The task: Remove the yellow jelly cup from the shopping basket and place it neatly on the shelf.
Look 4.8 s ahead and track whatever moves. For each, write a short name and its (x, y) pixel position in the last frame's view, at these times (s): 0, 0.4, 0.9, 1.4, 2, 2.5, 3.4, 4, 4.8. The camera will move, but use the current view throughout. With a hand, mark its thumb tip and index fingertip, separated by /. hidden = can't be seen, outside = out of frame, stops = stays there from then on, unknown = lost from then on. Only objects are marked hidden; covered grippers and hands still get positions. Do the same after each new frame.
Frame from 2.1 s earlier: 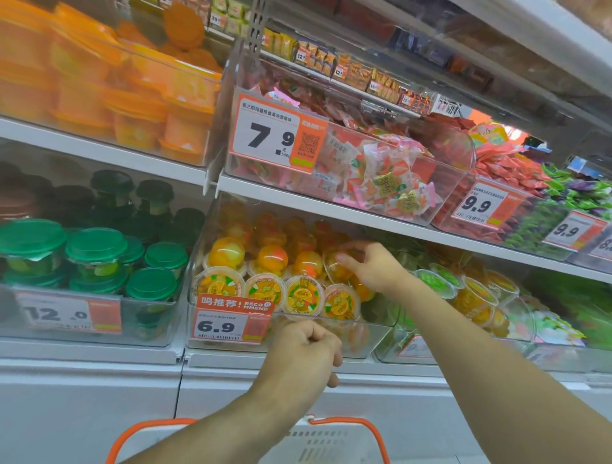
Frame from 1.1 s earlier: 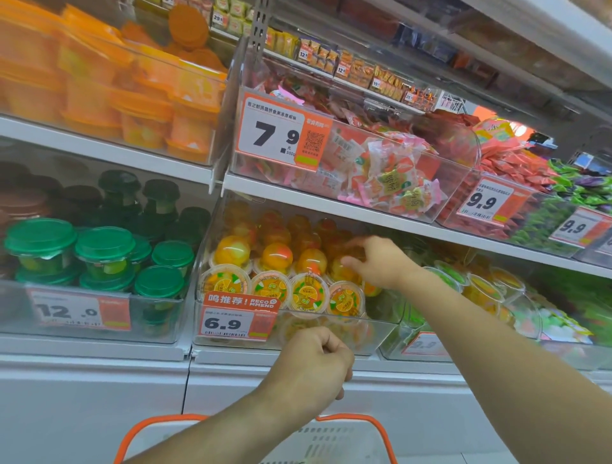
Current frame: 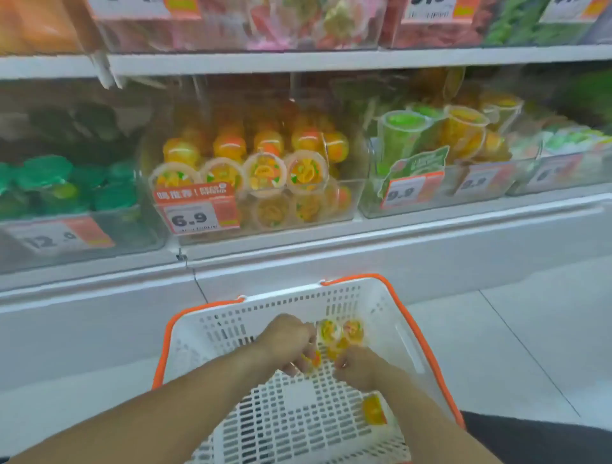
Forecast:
yellow jelly cup: (374, 409) (368, 420) (378, 421) (294, 415) (267, 254) (222, 193) (212, 143) stops
yellow jelly cup: (312, 359) (312, 359) (315, 375) (246, 434) (227, 297) (196, 245) (221, 260) (208, 214) (262, 135)
left hand: (312, 333)/(315, 344) (303, 397)/(295, 362) (321, 385)/(307, 376) (258, 427)/(263, 442) (277, 221)/(277, 247) (198, 171)/(237, 184) (230, 215)/(230, 224) (216, 194)/(241, 195) (222, 199)/(226, 191)
right hand: (338, 368)/(341, 377) (374, 421)/(371, 423) (387, 458)/(363, 423) (297, 438)/(286, 404) (281, 268)/(240, 216) (224, 185)/(240, 173) (192, 129)/(230, 143) (208, 231)/(203, 192) (270, 132)/(278, 132)

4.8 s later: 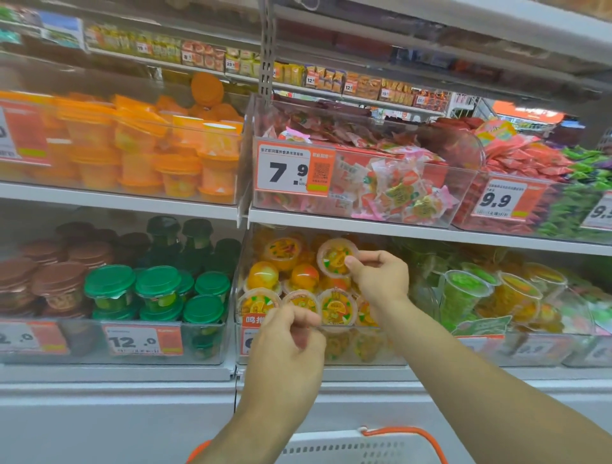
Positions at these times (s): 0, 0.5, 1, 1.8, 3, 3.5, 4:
yellow jelly cup: (338, 257) (326, 253) (316, 245) (318, 248) hidden hidden (321, 249)
left hand: (314, 324)/(322, 320) (313, 332)/(321, 330) (320, 333)/(326, 330) (316, 345)/(322, 351) outside outside outside
right hand: (345, 256)/(353, 257) (337, 253)/(348, 257) (293, 239)/(310, 262) (286, 255)/(311, 251) outside outside outside

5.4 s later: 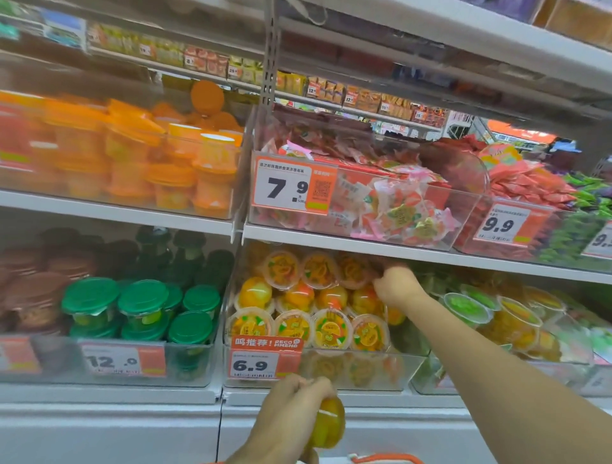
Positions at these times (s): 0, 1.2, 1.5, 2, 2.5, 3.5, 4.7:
yellow jelly cup: (325, 422) (339, 293) (314, 296) (317, 296) (291, 290) (303, 297) (303, 297)
left hand: (332, 388)/(323, 402) (316, 306)/(315, 260) (294, 313)/(291, 288) (300, 301)/(295, 291) (262, 287)/(261, 284) (333, 357)/(336, 352) outside
right hand: (377, 279)/(377, 272) (344, 290)/(345, 281) (325, 290)/(326, 287) (320, 293)/(326, 283) (301, 298)/(300, 273) (330, 318)/(328, 316) outside

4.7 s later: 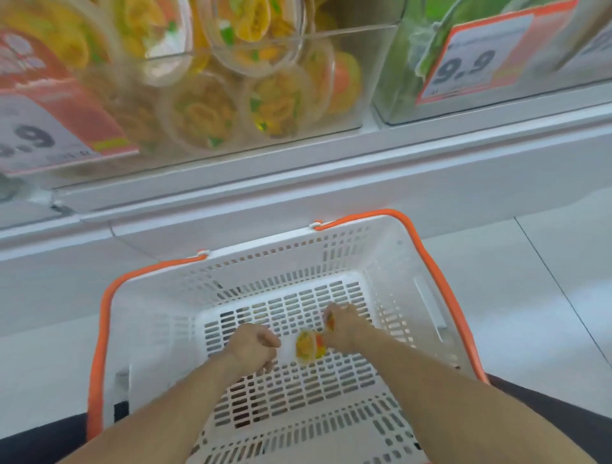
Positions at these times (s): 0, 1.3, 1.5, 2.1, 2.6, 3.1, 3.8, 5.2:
yellow jelly cup: (309, 346) outside (23, 117) outside outside outside outside outside

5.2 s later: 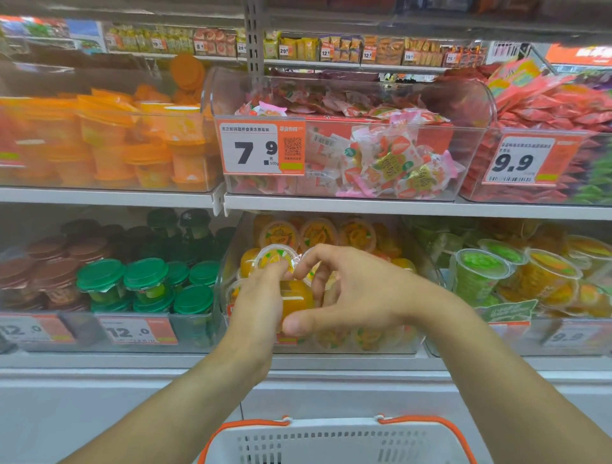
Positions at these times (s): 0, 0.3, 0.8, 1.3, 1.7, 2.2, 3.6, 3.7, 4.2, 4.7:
yellow jelly cup: (295, 301) (316, 278) (373, 261) (370, 268) (373, 268) (373, 268) hidden hidden hidden hidden
left hand: (282, 255)/(299, 265) (311, 248)/(306, 238) (336, 317)/(344, 260) (347, 326)/(350, 274) (340, 338)/(342, 297) (333, 329)/(341, 281) (314, 264)/(304, 233) (315, 263)/(306, 228) (315, 255)/(307, 223) (316, 289)/(305, 250)
right hand: (284, 325)/(293, 280) (321, 280)/(307, 250) (376, 253)/(378, 244) (380, 252)/(376, 249) (369, 291)/(380, 241) (365, 288)/(371, 240) (328, 267)/(336, 236) (324, 263)/(334, 235) (338, 258)/(346, 227) (360, 271)/(357, 246)

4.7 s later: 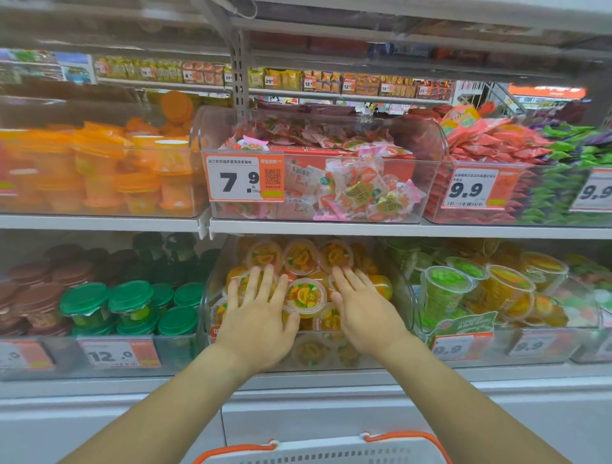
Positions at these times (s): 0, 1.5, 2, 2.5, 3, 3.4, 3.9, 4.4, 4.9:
left hand: (296, 308)/(286, 270) (294, 332)/(283, 288) (349, 354)/(340, 327) (332, 313)/(339, 310) (336, 328)/(340, 301) (333, 339)/(334, 296) (327, 342)/(315, 298) (305, 329)/(291, 290) (300, 332)/(286, 281)
right hand: (337, 289)/(335, 266) (335, 327)/(344, 285) (344, 297)/(365, 281) (351, 298)/(365, 294) (351, 300)/(366, 274) (349, 298)/(351, 260) (354, 296)/(362, 264) (313, 297)/(315, 276) (304, 294)/(310, 279)

